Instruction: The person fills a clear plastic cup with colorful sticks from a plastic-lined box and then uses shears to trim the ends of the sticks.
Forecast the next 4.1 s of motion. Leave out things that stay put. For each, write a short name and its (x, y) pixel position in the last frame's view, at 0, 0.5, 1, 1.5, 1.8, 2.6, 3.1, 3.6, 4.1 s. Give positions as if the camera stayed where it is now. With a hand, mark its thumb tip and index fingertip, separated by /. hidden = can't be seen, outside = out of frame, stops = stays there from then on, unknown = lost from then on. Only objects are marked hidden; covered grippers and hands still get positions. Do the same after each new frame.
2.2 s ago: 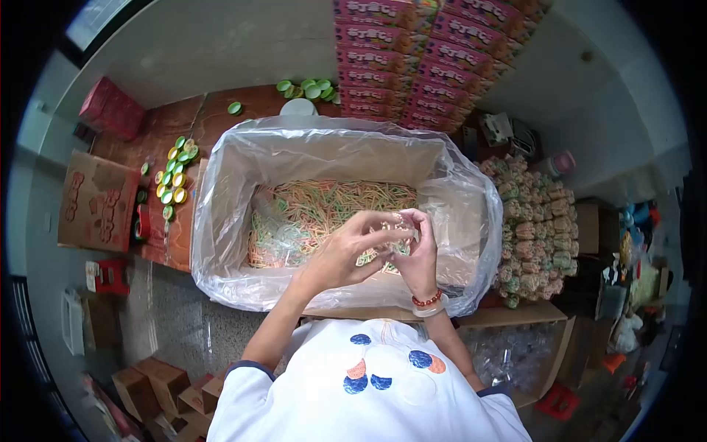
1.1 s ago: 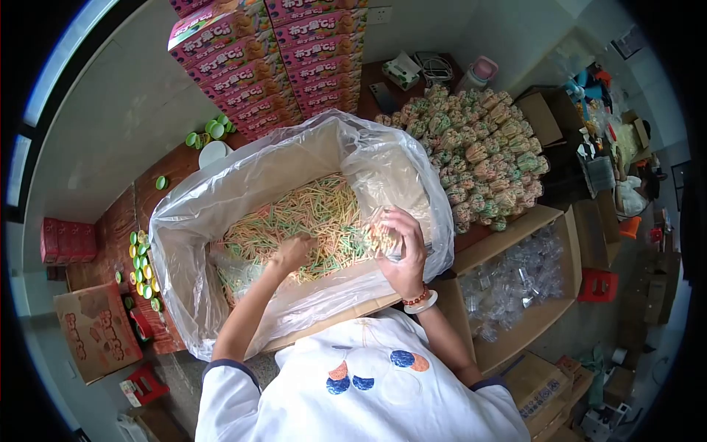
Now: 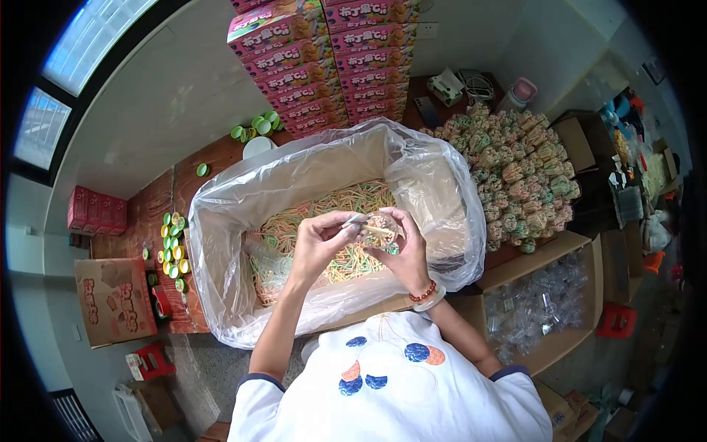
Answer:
clear plastic cup: (381, 231) (376, 234) (374, 239) (376, 240) (377, 238) (389, 236) (452, 229) (533, 199) (537, 195)
left hand: (353, 227)/(359, 216) (355, 228)/(363, 212) (357, 226)/(357, 213) (367, 233)/(377, 215) (355, 238)/(360, 221) (370, 232)/(379, 214) (450, 247)/(470, 208) (385, 201)/(384, 190) (360, 236)/(358, 231)
right hand: (367, 246)/(383, 210) (364, 251)/(381, 214) (363, 255)/(376, 219) (363, 258)/(378, 220) (362, 257)/(378, 218) (379, 254)/(397, 218) (430, 249)/(451, 208) (523, 205)/(540, 189) (526, 201)/(545, 187)

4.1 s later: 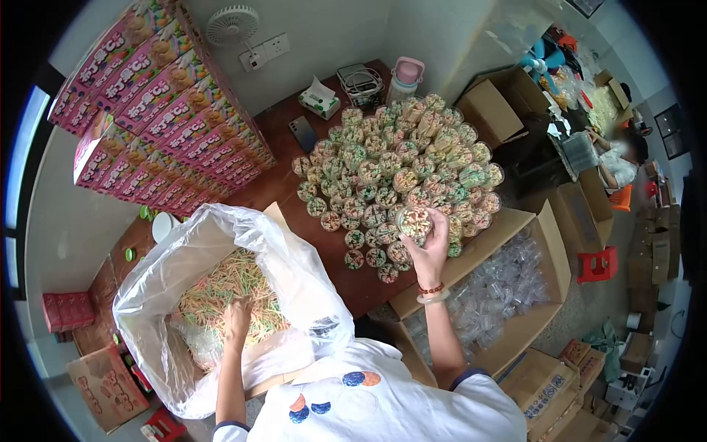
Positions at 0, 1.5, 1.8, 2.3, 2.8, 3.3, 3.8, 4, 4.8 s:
clear plastic cup: (414, 223) (335, 263) (352, 251) (360, 241) (394, 186) (392, 102) hidden hidden hidden
left hand: (249, 303)/(247, 297) (312, 265)/(319, 230) (323, 258)/(343, 220) (332, 238)/(348, 221) (345, 243)/(348, 202) (212, 276)/(216, 256) (198, 325)/(193, 314) (245, 353)/(216, 332) (223, 338)/(226, 313)
right hand: (400, 235)/(426, 209) (323, 280)/(339, 238) (342, 268)/(361, 228) (350, 255)/(371, 219) (381, 194)/(406, 168) (383, 106)/(398, 89) (384, 102)/(399, 82) (274, 201)/(264, 183) (254, 315)/(259, 287)

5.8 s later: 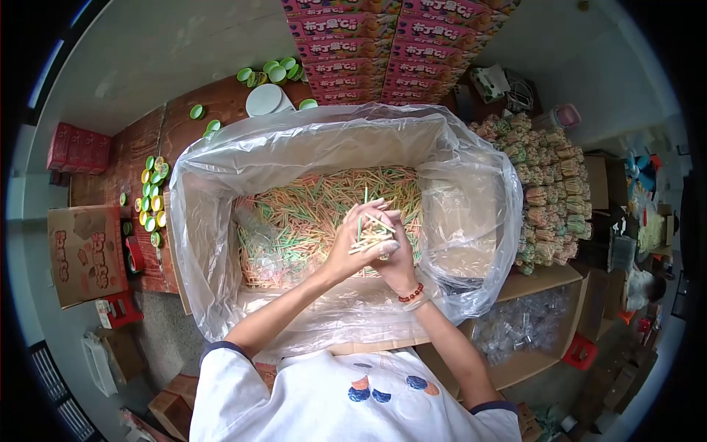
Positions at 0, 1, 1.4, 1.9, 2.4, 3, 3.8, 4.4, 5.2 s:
clear plastic cup: (383, 238) (449, 244) (414, 243) (394, 234) (405, 217) (413, 211) (398, 241) (389, 219) (397, 222)
bunch of colorful sticks: hidden (391, 250) (349, 219) (377, 221) hidden hidden hidden hidden hidden
bunch of colorful sticks: hidden hidden hidden hidden hidden (373, 245) (387, 231) hidden hidden
left hand: (391, 243)/(387, 219) (390, 267)/(382, 249) (361, 218)/(364, 205) (405, 228)/(398, 211) (349, 239)/(350, 206) (362, 257)/(365, 233) (411, 240)/(402, 217) (356, 210)/(352, 182) (353, 261)/(354, 245)
right hand: (358, 254)/(375, 217) (432, 252)/(459, 225) (398, 256)/(420, 223) (370, 247)/(395, 211) (391, 234)/(404, 198) (401, 224)/(413, 195) (368, 255)/(399, 220) (379, 229)/(397, 193) (389, 231)/(395, 204)

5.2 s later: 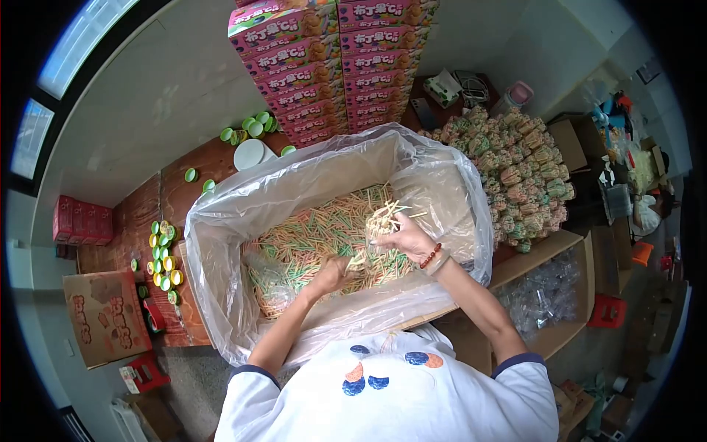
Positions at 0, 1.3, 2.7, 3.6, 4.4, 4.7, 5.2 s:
clear plastic cup: (381, 229) (377, 236) (384, 244) (387, 252) (402, 246) (408, 242) (412, 243)
left hand: (355, 276)/(353, 263) (369, 254)/(380, 242) (381, 260)/(381, 249) (384, 256)/(399, 232) (392, 265)/(411, 237) (377, 248)/(388, 219) (389, 245)/(387, 237)
right hand: (375, 237)/(376, 215) (366, 251)/(383, 215) (376, 256)/(392, 222) (371, 265)/(390, 229) (391, 260)/(406, 228) (396, 257)/(413, 225) (399, 258)/(417, 224)

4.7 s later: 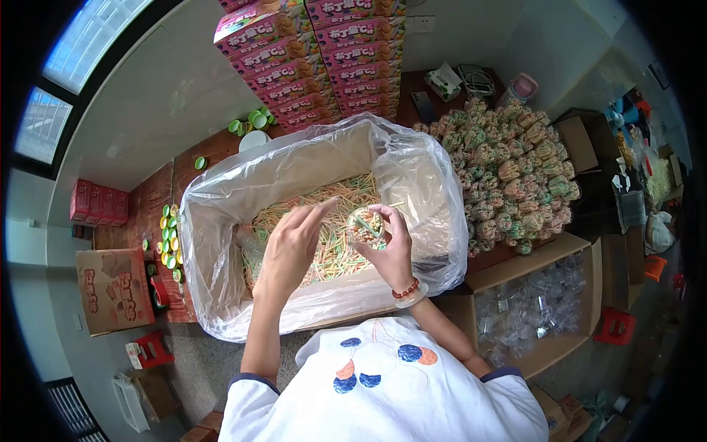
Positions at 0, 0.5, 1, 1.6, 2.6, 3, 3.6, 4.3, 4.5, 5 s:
clear plastic cup: (366, 227) (370, 228) (428, 226) (522, 128) hidden hidden hidden hidden hidden hidden
clear plastic cup: hidden hidden hidden hidden (364, 217) (387, 214) (356, 220) (389, 207) (393, 220) (362, 225)
left hand: (323, 228)/(333, 200) (340, 227)/(338, 218) (435, 242)/(437, 184) (308, 231)/(305, 224) (321, 238)/(330, 205) (343, 210)/(349, 194) (344, 204)/(345, 194) (358, 252)/(361, 212) (366, 224)/(368, 192) (325, 205)/(338, 203)
right hand: (353, 240)/(373, 209) (357, 242)/(375, 209) (411, 242)/(429, 199) (525, 114)/(534, 112) (350, 229)/(360, 204) (368, 225)/(384, 201) (344, 237)/(353, 202) (375, 222)/(390, 191) (378, 234)/(396, 206) (355, 230)/(355, 208)

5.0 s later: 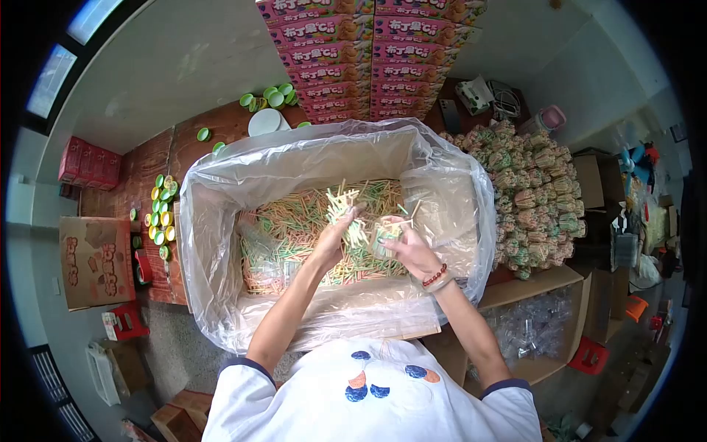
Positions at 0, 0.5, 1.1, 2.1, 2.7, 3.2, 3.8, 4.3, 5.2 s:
clear plastic cup: (389, 239) (376, 236) (396, 210) (388, 240) (387, 242) (377, 226) (379, 246) (380, 248) (386, 255)
bunch of colorful sticks: hidden hidden hidden (334, 221) (368, 234) hidden hidden hidden hidden
left hand: (351, 210)/(363, 208) (375, 219)/(367, 214) (342, 271)/(354, 231) (353, 230)/(345, 204) (381, 227)/(379, 210) (344, 219)/(355, 185) (365, 265)/(385, 252) (333, 251)/(335, 227) (370, 254)/(382, 234)
right hand: (382, 243)/(382, 218) (355, 251)/(373, 215) (386, 224)/(405, 192) (373, 256)/(386, 222) (359, 254)/(379, 217) (362, 235)/(383, 201) (373, 248)/(388, 218) (374, 257)/(391, 226) (367, 266)/(391, 233)

